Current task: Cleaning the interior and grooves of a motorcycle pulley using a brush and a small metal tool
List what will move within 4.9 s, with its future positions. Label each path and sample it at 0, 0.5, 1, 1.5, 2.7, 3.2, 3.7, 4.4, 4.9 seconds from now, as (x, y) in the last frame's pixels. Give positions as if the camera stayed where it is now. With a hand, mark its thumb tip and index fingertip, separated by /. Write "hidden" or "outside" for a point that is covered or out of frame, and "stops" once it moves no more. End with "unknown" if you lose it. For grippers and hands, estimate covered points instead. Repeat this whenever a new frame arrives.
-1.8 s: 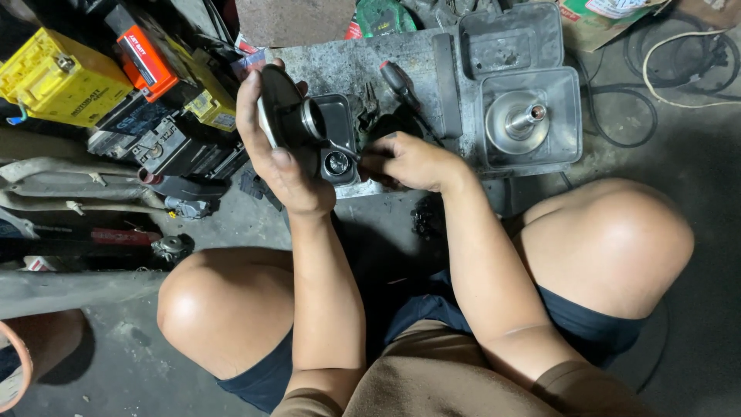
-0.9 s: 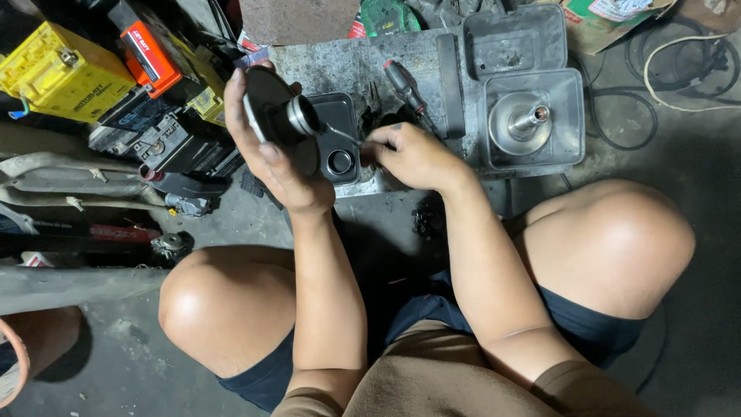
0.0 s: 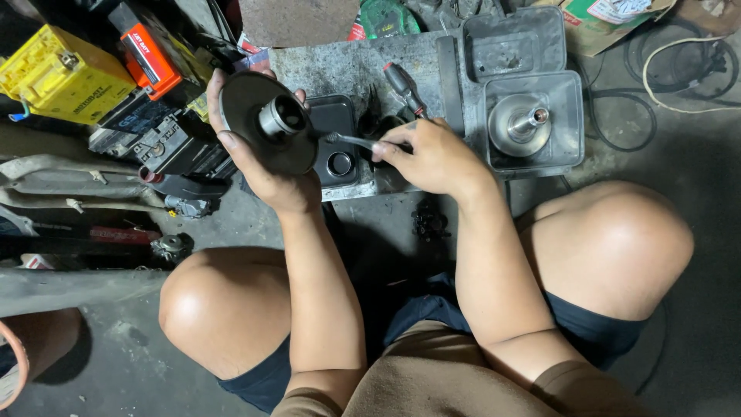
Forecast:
round metal pulley half with hub: (270, 122) (275, 120) (272, 123) (288, 120) (322, 123) (327, 123) (326, 128) (290, 120) (279, 122)
gray toothbrush-style brush: (365, 144) (347, 143) (354, 142) (343, 145) (381, 129) (391, 119) (391, 127) (368, 147) (353, 146)
left hand: (223, 135)/(218, 76) (235, 133)/(227, 72) (206, 132)/(227, 71) (224, 129)/(248, 64) (336, 135)/(319, 76) (326, 150)/(328, 84) (309, 154)/(317, 77) (249, 135)/(253, 63) (247, 136)/(229, 73)
right hand: (381, 151)/(381, 157) (357, 149)/(354, 139) (370, 141)/(370, 130) (361, 148)/(359, 137) (396, 136)/(394, 132) (407, 127)/(406, 130) (407, 133)/(405, 143) (393, 154)/(389, 149) (370, 159)/(366, 159)

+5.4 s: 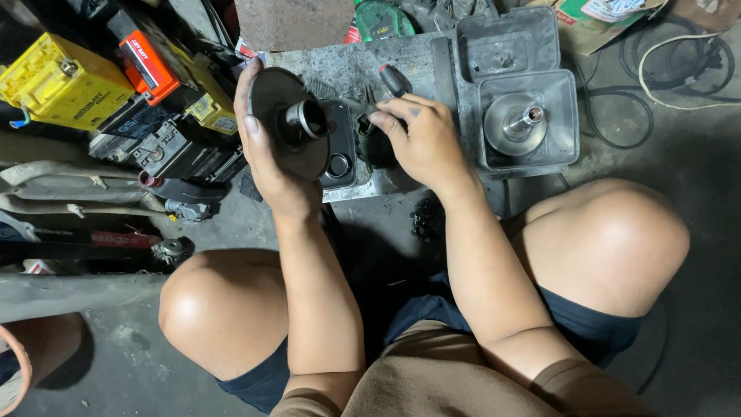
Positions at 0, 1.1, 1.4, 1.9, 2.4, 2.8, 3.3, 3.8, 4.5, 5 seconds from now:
round metal pulley half with hub: (289, 123) (282, 131) (276, 129) (279, 124) (279, 122) (277, 115) (305, 132) (294, 125) (305, 121) (313, 118)
gray toothbrush-style brush: (360, 107) (356, 154) (348, 178) (342, 163) (339, 156) (352, 129) (378, 125) (374, 143) (374, 126) (375, 133)
left hand: (249, 120)/(259, 62) (254, 138)/(260, 69) (246, 150)/(241, 71) (247, 151)/(239, 71) (251, 132)/(241, 67) (278, 129)/(257, 69) (278, 148)/(293, 73) (281, 136)/(272, 67) (302, 128)/(292, 74) (314, 126)/(307, 77)
right hand: (376, 117)/(381, 106) (375, 161)/(379, 166) (367, 181)/(365, 192) (355, 172)/(350, 174) (353, 162)/(352, 152) (374, 139)/(371, 142) (396, 136)/(390, 143) (397, 154)/(394, 148) (385, 129)/(392, 113) (391, 137)/(394, 119)

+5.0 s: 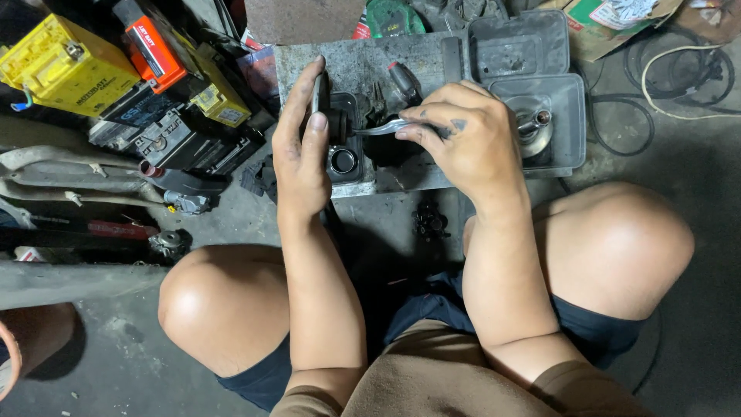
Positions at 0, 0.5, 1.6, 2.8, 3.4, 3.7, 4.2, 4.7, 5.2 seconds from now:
round metal pulley half with hub: (323, 111) (315, 113) (336, 118) (343, 124) (335, 124) (344, 123) (338, 124) (327, 119) (331, 121)
gray toothbrush-style brush: (384, 129) (380, 133) (392, 123) (392, 125) (386, 131) (393, 141) (396, 141) (393, 123) (389, 134)
left hand: (324, 119)/(318, 69) (313, 125)/(307, 67) (347, 132)/(334, 71) (359, 149)/(343, 80) (346, 143)/(333, 75) (356, 147)/(345, 81) (347, 149)/(340, 78) (334, 142)/(329, 75) (341, 145)/(334, 77)
right hand: (400, 133)/(404, 115) (397, 137)/(397, 134) (412, 121)/(410, 116) (414, 129)/(410, 121) (404, 137)/(397, 128) (412, 144)/(404, 149) (412, 143)/(401, 152) (417, 128)/(407, 126) (409, 137)/(400, 134)

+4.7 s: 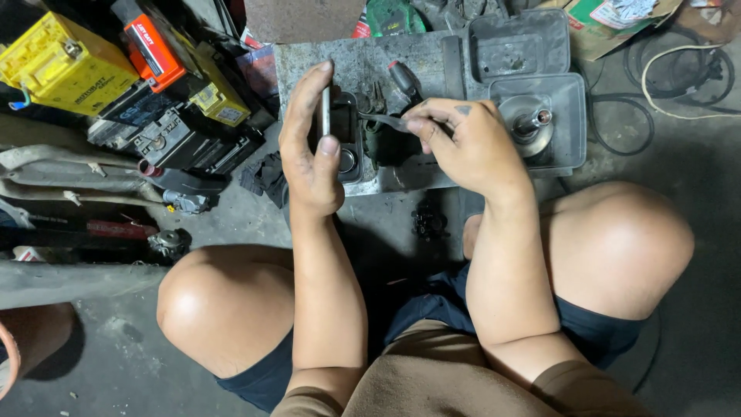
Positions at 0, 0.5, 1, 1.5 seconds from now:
gray toothbrush-style brush: (394, 122) (390, 133) (387, 118) (382, 135)
left hand: (335, 139)/(330, 73) (342, 142)/(335, 74) (324, 124)/(314, 64) (324, 135)/(318, 74)
right hand: (417, 126)/(407, 124) (410, 136)/(401, 132) (398, 120)/(405, 112) (406, 136)/(397, 131)

